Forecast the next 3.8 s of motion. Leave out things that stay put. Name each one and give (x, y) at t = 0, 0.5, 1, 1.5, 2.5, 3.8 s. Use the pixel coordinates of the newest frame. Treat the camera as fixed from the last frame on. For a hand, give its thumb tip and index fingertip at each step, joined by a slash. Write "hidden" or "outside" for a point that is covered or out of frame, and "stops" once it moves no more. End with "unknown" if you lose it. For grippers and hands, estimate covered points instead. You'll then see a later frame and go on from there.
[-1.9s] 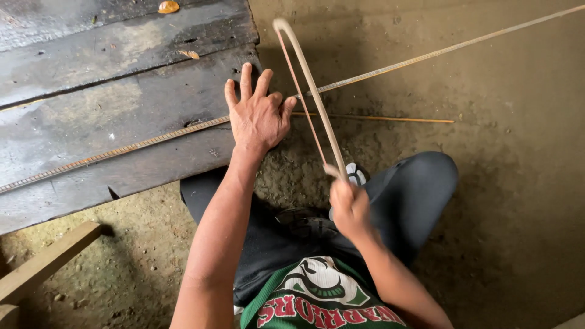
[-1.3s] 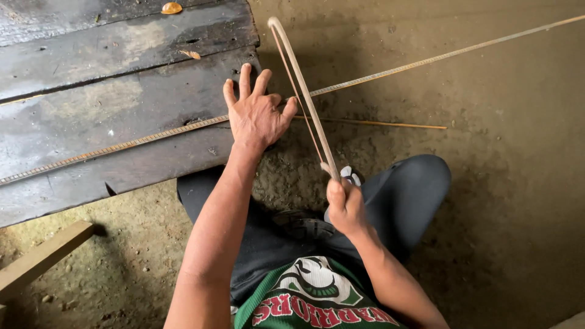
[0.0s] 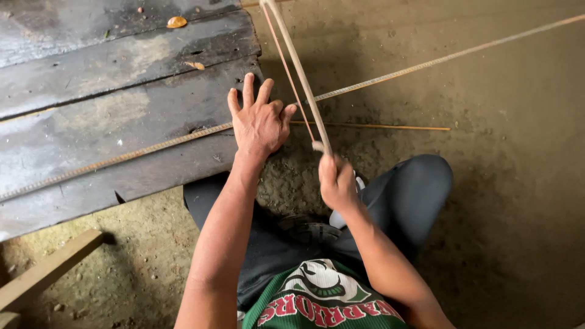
hacksaw with bent rebar frame: (301, 80) (298, 72) (312, 130) (294, 78) (322, 149) (317, 131)
right hand: (325, 159)/(317, 179) (319, 151)/(320, 170) (333, 207)/(332, 209) (323, 150)/(320, 172) (349, 219)/(348, 236) (342, 204)/(341, 227)

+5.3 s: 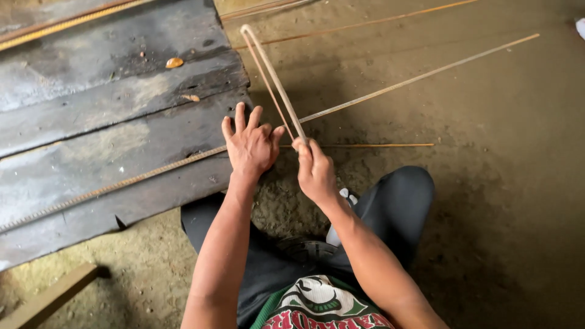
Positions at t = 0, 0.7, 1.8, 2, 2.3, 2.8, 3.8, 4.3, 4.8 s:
hacksaw with bent rebar frame: (277, 88) (275, 84) (271, 79) (272, 78) (273, 80) (279, 76) (280, 95) (306, 151) (300, 139)
right hand: (303, 147)/(294, 144) (306, 143)/(296, 144) (290, 127)/(285, 129) (287, 125)/(287, 123) (287, 128)/(286, 126) (289, 131)/(283, 126) (296, 153)/(293, 142) (325, 210)/(318, 198) (320, 200)/(312, 191)

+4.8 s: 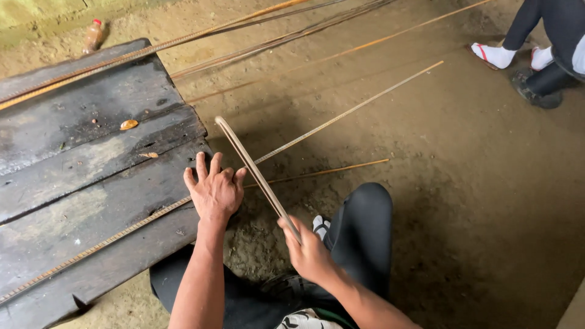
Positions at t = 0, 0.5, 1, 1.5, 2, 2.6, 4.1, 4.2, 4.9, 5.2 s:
hacksaw with bent rebar frame: (260, 178) (230, 137) (266, 181) (270, 188) (240, 140) (235, 137) (243, 138) (261, 168) (232, 133) (234, 132)
right hand: (288, 233)/(280, 225) (253, 183)/(249, 177) (293, 230)/(286, 224) (303, 246)/(296, 237) (271, 194)/(266, 194) (264, 179)/(258, 179) (273, 186)/(266, 189) (288, 220)/(279, 217) (259, 178)/(255, 173) (260, 178)/(255, 173)

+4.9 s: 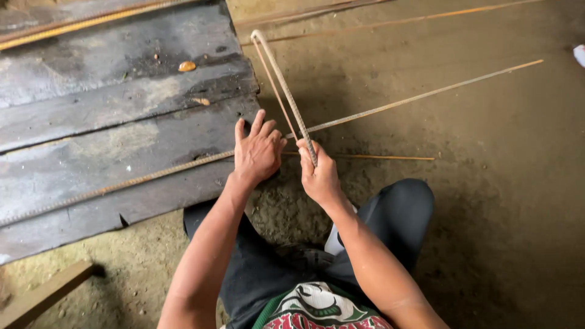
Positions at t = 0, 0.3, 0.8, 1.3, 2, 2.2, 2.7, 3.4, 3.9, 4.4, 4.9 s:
hacksaw with bent rebar frame: (285, 94) (287, 94) (306, 84) (309, 85) (310, 90) (327, 128) (320, 108) (301, 88) (299, 86) (300, 92) (317, 142)
left hand: (285, 141)/(277, 137) (285, 140)/(278, 140) (305, 132)/(298, 129) (300, 139)/(291, 135) (304, 131)/(293, 135) (301, 131)/(292, 135) (301, 130)/(293, 135) (297, 135)/(291, 133) (274, 113)/(267, 102) (265, 114)/(258, 100) (271, 123)/(263, 111)
right hand: (303, 148)/(299, 142) (303, 147)/(299, 141) (322, 137)/(317, 130) (331, 144)/(328, 147) (330, 145)/(323, 150) (349, 191)/(339, 192) (338, 163)/(330, 165) (319, 146)/(311, 153) (316, 148)/(309, 153) (318, 154)/(313, 164) (341, 205)/(332, 207)

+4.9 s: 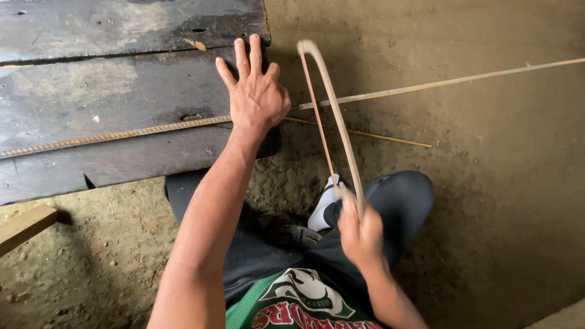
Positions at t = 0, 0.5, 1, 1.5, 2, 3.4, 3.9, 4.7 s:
hacksaw with bent rebar frame: (333, 124) (331, 92) (325, 62) (332, 158) (325, 56) (328, 145) (316, 155) (331, 152)
left hand: (280, 90)/(273, 74) (302, 109)/(285, 110) (304, 109)/(282, 112) (305, 109)/(278, 117) (303, 111)/(278, 117) (306, 111)/(280, 116) (311, 111)/(281, 113) (311, 109)/(280, 115)
right hand: (348, 200)/(336, 199) (339, 168)/(326, 166) (331, 142)/(322, 145) (344, 233)/(339, 229) (328, 138)/(318, 135) (345, 228)/(335, 248) (329, 238)/(333, 251) (348, 235)/(340, 259)

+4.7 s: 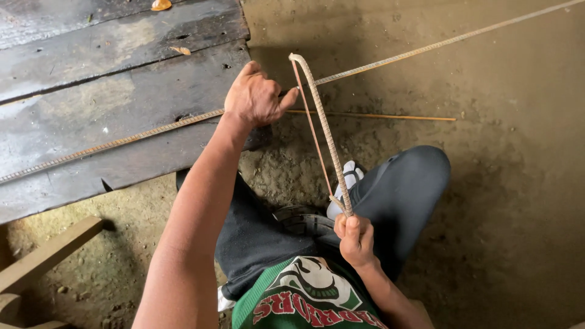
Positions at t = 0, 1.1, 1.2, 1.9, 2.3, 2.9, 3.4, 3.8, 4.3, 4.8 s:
hacksaw with bent rebar frame: (323, 133) (323, 130) (328, 127) (323, 127) (322, 128) (309, 140) (321, 132) (327, 116) (316, 103) (314, 109)
right hand: (348, 214)/(345, 239) (348, 216)/(348, 237) (359, 213)/(354, 235) (354, 212)/(352, 233) (346, 212)/(347, 234) (328, 225)/(335, 234) (342, 219)/(343, 239) (350, 204)/(346, 224) (345, 190)/(343, 212) (338, 195)/(340, 218)

